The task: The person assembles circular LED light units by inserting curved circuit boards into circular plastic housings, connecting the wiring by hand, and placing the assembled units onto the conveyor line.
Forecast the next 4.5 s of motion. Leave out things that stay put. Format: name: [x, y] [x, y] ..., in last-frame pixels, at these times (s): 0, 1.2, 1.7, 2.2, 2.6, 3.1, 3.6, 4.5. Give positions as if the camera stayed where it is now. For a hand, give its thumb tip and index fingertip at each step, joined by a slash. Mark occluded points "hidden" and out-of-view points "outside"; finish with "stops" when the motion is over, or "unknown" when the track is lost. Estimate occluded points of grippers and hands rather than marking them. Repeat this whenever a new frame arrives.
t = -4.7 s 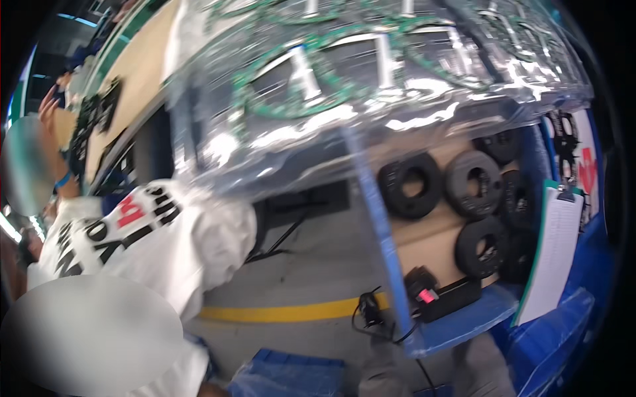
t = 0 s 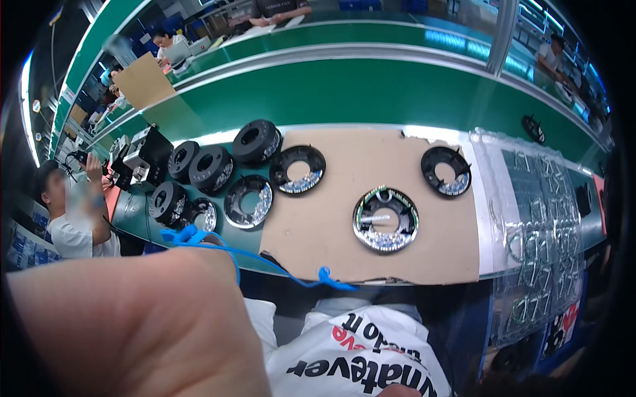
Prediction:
black ring housing with LED boards: [534, 129] [534, 129] [534, 129] [534, 129] [534, 129] [493, 113] [409, 105] [381, 146]

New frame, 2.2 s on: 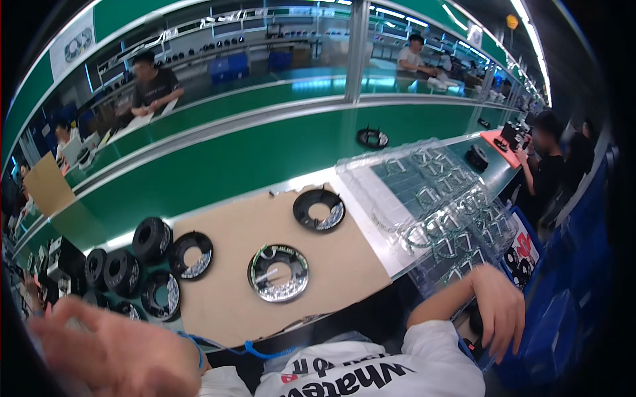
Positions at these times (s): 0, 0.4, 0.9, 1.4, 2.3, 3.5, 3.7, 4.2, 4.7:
black ring housing with LED boards: [278, 273] [278, 273] [278, 273] [278, 273] [286, 277] [280, 291] stops
black ring housing with LED boards: [373, 138] [373, 138] [360, 142] [273, 168] [263, 211] stops
left hand: [113, 373]/[66, 364] [244, 260]/[251, 252] [247, 274]/[253, 263] [261, 276]/[261, 262] [273, 287]/[275, 261] [261, 283]/[268, 239] [265, 280]/[269, 239] [257, 311]/[253, 305] [259, 322]/[258, 309]
right hand: [522, 323]/[515, 347] [353, 158]/[349, 151] [359, 159]/[357, 154] [293, 191]/[288, 190] [310, 280]/[290, 256] [279, 289]/[272, 291] [276, 289]/[268, 288] [272, 292]/[265, 283] [273, 294]/[270, 289]

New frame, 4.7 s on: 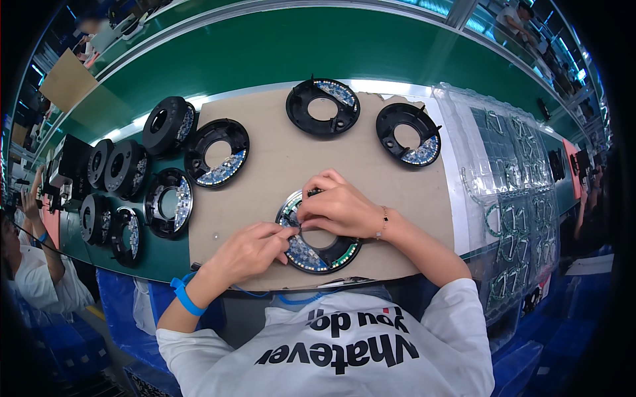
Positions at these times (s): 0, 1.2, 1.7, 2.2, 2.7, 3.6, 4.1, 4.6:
left hand: [280, 258]/[284, 243] [293, 250]/[264, 239] [298, 265]/[266, 248] [299, 265]/[266, 250] [294, 268]/[283, 252] [289, 272]/[285, 240] [291, 277]/[278, 263] [283, 273]/[268, 233]
right hand: [307, 228]/[305, 220] [310, 230]/[308, 225] [310, 232]/[310, 228] [311, 234]/[309, 228] [311, 235]/[310, 229] [308, 235]/[310, 230] [306, 236]/[309, 229] [311, 202]/[306, 194]

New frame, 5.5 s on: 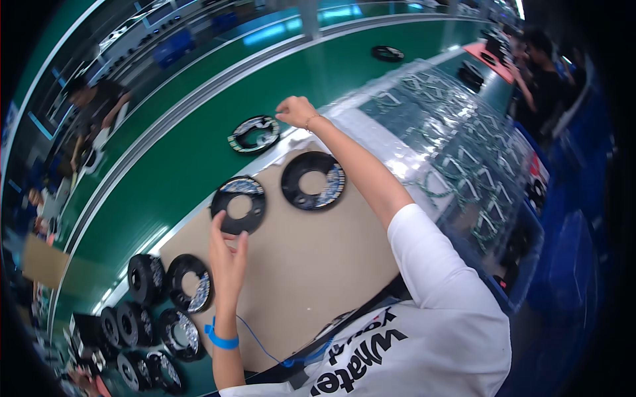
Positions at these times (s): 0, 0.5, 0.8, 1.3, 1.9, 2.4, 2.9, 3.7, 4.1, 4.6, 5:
black ring housing with LED boards: [238, 205] [240, 204] [237, 219] [280, 283] [266, 296] [266, 296] [266, 296] [276, 289] [275, 300] stops
curved green LED circuit board: hidden hidden [421, 122] [314, 188] [271, 281] [284, 297] [276, 275] [278, 262] [278, 272] stops
left hand: [243, 234]/[225, 214] [252, 214]/[248, 209] [227, 236]/[229, 233] [246, 278]/[252, 272] [248, 315]/[267, 297] [253, 301]/[262, 304] [246, 285]/[252, 281] [256, 261]/[257, 256] [255, 282]/[263, 273] [250, 297]/[264, 277] [252, 297]/[264, 277]
right hand: [281, 117]/[284, 113] [417, 125]/[426, 118] [425, 104]/[428, 98] [323, 175]/[334, 176] [279, 284]/[281, 284] [305, 291]/[305, 293] [295, 264]/[297, 265] [299, 250]/[292, 243] [312, 268]/[293, 265] [313, 282]/[296, 268] [311, 281]/[297, 268]

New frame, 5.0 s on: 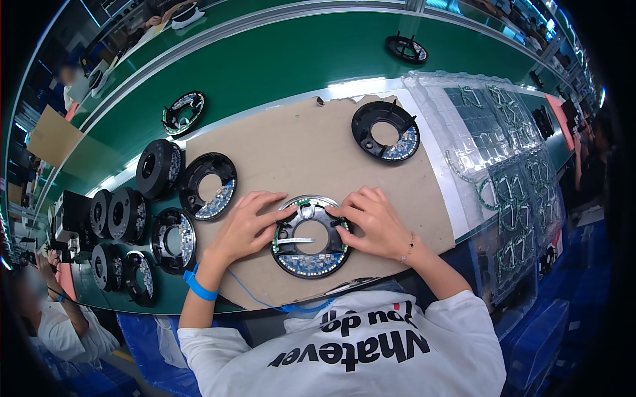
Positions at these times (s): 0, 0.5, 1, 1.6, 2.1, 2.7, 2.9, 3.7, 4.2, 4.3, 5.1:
black ring housing with LED board: [406, 50] [406, 50] [406, 50] [406, 50] [406, 50] [338, 53] [324, 56] [297, 115] stops
left hand: [271, 227]/[294, 209] [274, 232]/[292, 210] [280, 234]/[292, 212] [282, 235]/[291, 214] [283, 236]/[291, 215] [286, 240]/[294, 221] [286, 240]/[293, 220] [281, 235]/[292, 216] [278, 236]/[291, 217] [278, 236]/[292, 216] [285, 228]/[301, 210]
right hand: [341, 231]/[333, 212] [341, 225]/[332, 209] [319, 227]/[314, 207] [338, 230]/[326, 207] [332, 230]/[325, 203] [341, 69]/[331, 57] [331, 72]/[320, 65] [353, 251]/[325, 205] [348, 255]/[326, 211] [344, 244]/[325, 209] [328, 229]/[330, 211]

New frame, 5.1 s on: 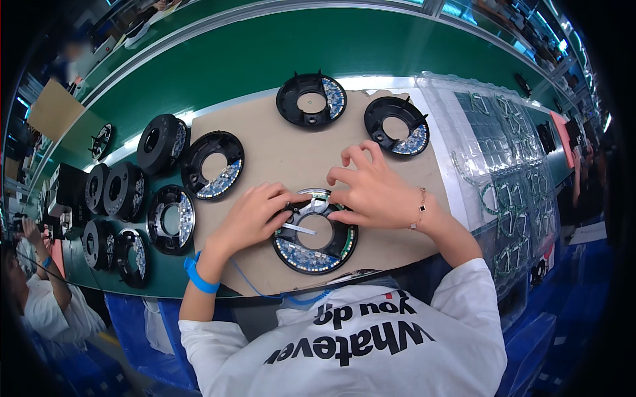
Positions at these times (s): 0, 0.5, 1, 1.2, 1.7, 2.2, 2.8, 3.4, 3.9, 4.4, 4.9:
curved green LED circuit board: [322, 203] [322, 213] stops
left hand: [289, 214]/[307, 197] [290, 208]/[291, 175] [266, 221]/[255, 202] [277, 262]/[275, 242] [276, 260]/[275, 249] [288, 235]/[258, 225] [289, 267]/[260, 252] [294, 272]/[263, 259] [294, 272]/[264, 258] [294, 273]/[265, 258] [295, 275]/[278, 264]
right hand: [334, 217]/[337, 200] [308, 232]/[300, 231] [300, 234]/[297, 228] [298, 234]/[296, 227] [299, 233]/[297, 228] [299, 236]/[297, 228] [304, 232]/[300, 231] [307, 233]/[306, 230] [305, 233]/[299, 231] [303, 238]/[301, 233] [303, 237]/[306, 233]

